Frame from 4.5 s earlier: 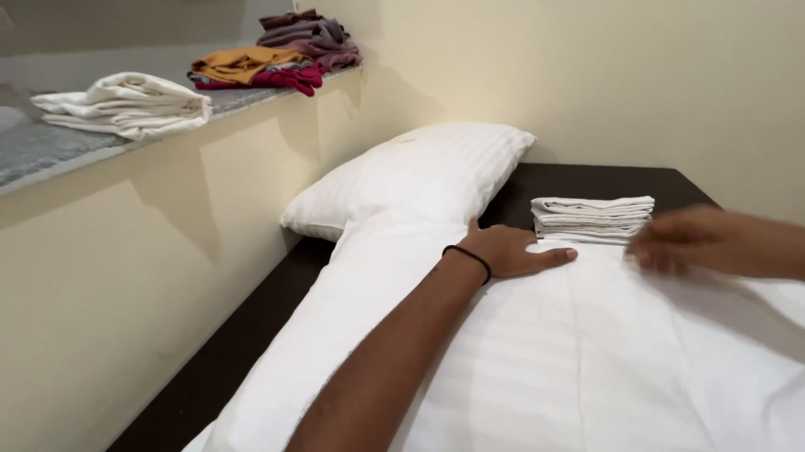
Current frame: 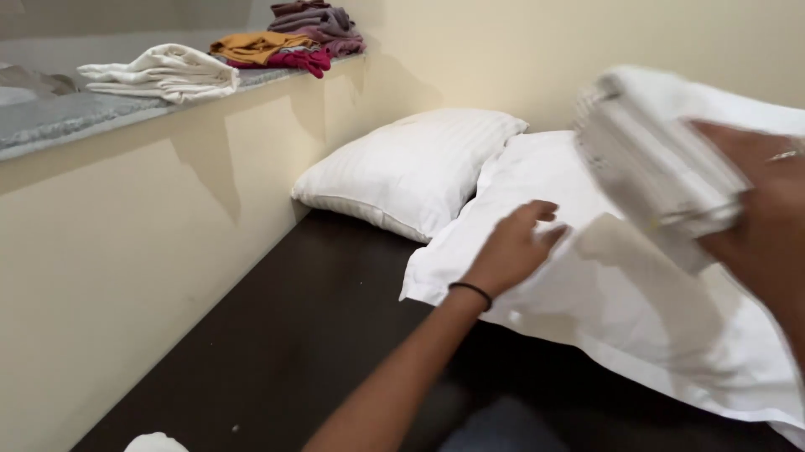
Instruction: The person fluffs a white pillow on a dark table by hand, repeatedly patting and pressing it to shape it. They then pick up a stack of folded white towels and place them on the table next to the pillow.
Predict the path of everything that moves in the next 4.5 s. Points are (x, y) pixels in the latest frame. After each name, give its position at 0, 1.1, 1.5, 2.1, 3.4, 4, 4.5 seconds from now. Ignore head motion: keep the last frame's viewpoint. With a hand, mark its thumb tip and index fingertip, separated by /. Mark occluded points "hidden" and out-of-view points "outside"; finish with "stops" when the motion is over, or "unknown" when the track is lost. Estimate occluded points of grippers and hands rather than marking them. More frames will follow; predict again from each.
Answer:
white pillow in flanged pillowcase: (604, 257) (624, 189) stops
striped white pillow with stain: (405, 169) (405, 169) (405, 169) (405, 169) (405, 169) (405, 171) (438, 221)
stack of folded white towels: hidden (686, 208) (709, 233) (671, 353) (711, 358) (709, 344) (728, 374)
left hand: (566, 226)/(554, 211) (593, 383)/(582, 341) (564, 344)/(556, 337) (639, 404)/(574, 313) (506, 298)/(510, 264) (435, 244)/(433, 247) (493, 255)/(491, 251)

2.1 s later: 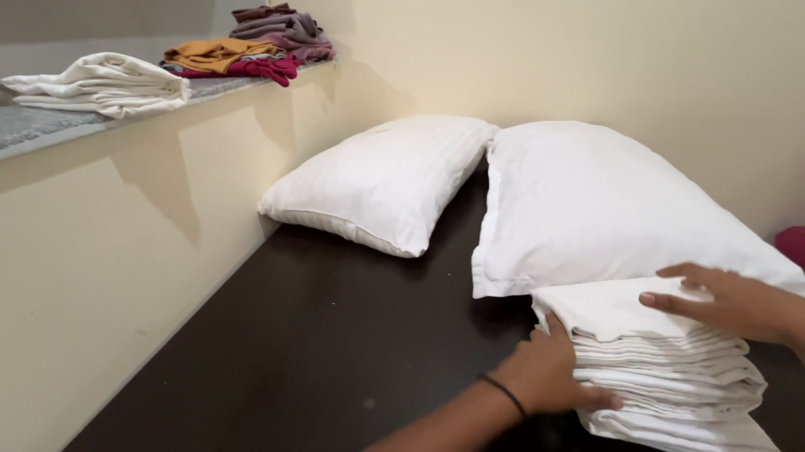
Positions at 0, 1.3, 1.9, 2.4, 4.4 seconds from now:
striped white pillow with stain: (380, 182) (380, 182) (379, 180) (416, 235) (472, 344)
stack of folded white towels: (654, 358) (692, 359) (691, 348) (706, 370) (639, 120)
left hand: (627, 415)/(557, 321) (488, 309)/(491, 273) (414, 253)/(412, 256) (473, 265)/(471, 260) (616, 206)/(626, 226)
right hand: (646, 305)/(668, 288) (568, 281)/(578, 242) (659, 348)/(643, 266) (746, 380)/(718, 349) (657, 124)/(683, 91)

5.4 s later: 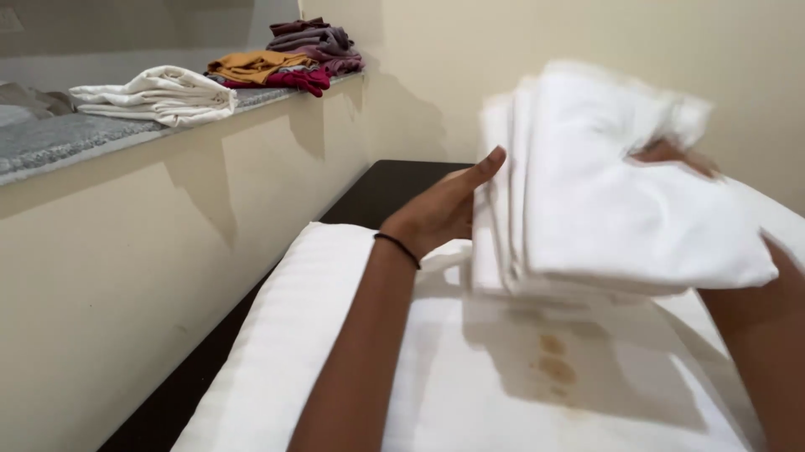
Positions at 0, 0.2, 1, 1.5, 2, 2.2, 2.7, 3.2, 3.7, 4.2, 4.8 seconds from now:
striped white pillow with stain: (491, 364) (491, 364) (491, 364) (491, 364) (491, 364) (491, 364) (491, 364) (491, 364) (491, 364) (491, 364) (548, 399)
stack of folded white towels: (597, 195) (561, 274) (571, 285) (585, 281) (481, 206) (410, 199) (386, 177) (355, 227) (363, 235) stops
folded white cloth with yellow tag: hidden hidden (641, 279) (654, 289) (695, 181) (649, 355) (645, 342) (637, 349) (655, 350) (632, 352) (681, 338)
left hand: (494, 151)/(514, 183) (498, 216)/(490, 237) (576, 225)/(559, 211) (582, 229)/(577, 209) (454, 181)/(449, 189) (393, 188)/(390, 195) (370, 173)/(368, 192) (363, 209)/(356, 223) (590, 282)/(612, 287) (587, 278)/(594, 280) (479, 218)/(466, 232)
right hand: (608, 217)/(623, 186) (609, 233)/(629, 215) (592, 231)/(623, 221) (594, 257)/(632, 211) (676, 250)/(645, 232) (612, 299)/(585, 274) (573, 347)/(559, 309) (582, 341)/(571, 307) (738, 221)/(759, 241) (626, 243)/(646, 222) (706, 279)/(721, 271)

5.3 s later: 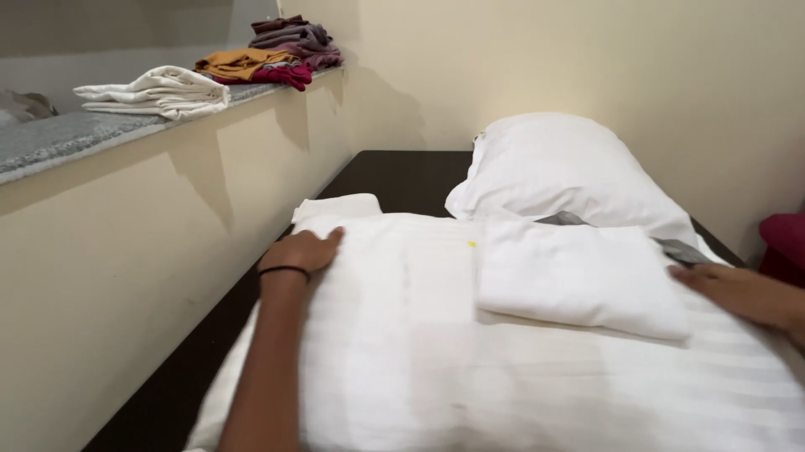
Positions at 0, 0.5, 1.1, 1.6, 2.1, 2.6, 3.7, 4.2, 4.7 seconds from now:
striped white pillow with stain: (491, 345) (525, 321) (525, 321) (525, 321) (525, 321) (525, 321) (525, 321) (525, 321) (543, 308)
folded white cloth with yellow tag: (579, 276) (647, 271) (593, 251) (379, 158) (271, 268) (268, 283) stops
left hand: (341, 230)/(314, 250) (554, 269)/(528, 239) (573, 221)/(509, 212) (341, 163)/(341, 159) (248, 273)/(216, 304) (546, 219)/(534, 226) (477, 243)/(441, 223) (660, 443)/(654, 339) (628, 359)/(596, 275)
right hand: (667, 265)/(686, 288) (646, 257)/(685, 220) (635, 208)/(624, 183) (586, 243)/(598, 228) (581, 246)/(585, 232) (487, 303)/(500, 265) (735, 253)/(737, 284) (736, 248)/(737, 277) (600, 247)/(615, 227)

